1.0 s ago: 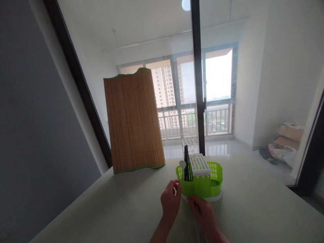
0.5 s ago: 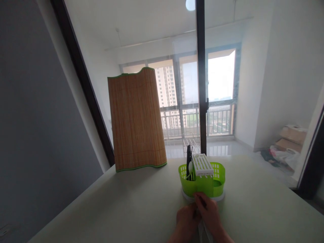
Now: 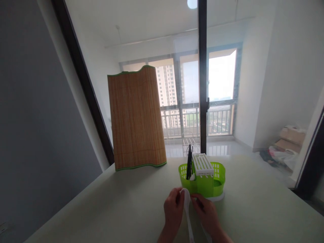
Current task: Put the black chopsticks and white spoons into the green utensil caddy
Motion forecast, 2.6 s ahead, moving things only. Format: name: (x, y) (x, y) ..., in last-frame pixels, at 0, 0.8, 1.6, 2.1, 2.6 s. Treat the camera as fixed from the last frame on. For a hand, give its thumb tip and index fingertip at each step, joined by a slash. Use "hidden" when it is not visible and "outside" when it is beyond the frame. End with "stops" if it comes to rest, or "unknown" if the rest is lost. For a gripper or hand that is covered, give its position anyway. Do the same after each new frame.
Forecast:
white plastic spoon: (188, 211) (177, 166) (185, 164) (191, 174) (191, 174)
left hand: (182, 192)/(185, 193) (169, 160)/(169, 158) (182, 161)/(182, 161) (182, 169)/(184, 167) (203, 221)/(202, 213)
right hand: (192, 199)/(190, 199) (190, 204)/(187, 204) (189, 204)/(187, 208) (191, 202)/(188, 206) (198, 193)/(196, 200)

